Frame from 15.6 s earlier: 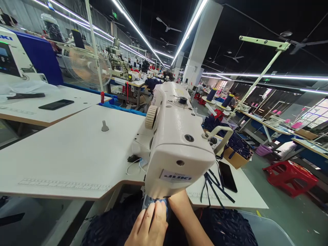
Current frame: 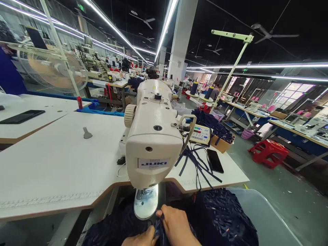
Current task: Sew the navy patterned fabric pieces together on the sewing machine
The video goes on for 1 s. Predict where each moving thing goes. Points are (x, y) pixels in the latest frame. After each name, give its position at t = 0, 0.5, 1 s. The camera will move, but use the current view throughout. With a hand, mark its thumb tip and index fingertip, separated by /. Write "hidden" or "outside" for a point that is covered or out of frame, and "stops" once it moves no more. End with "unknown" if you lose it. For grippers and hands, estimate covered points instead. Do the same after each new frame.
navy patterned fabric piece: (159, 232) (156, 236) (140, 230)
right hand: (158, 210)/(161, 221) (159, 213)/(157, 222) (147, 214)/(144, 216)

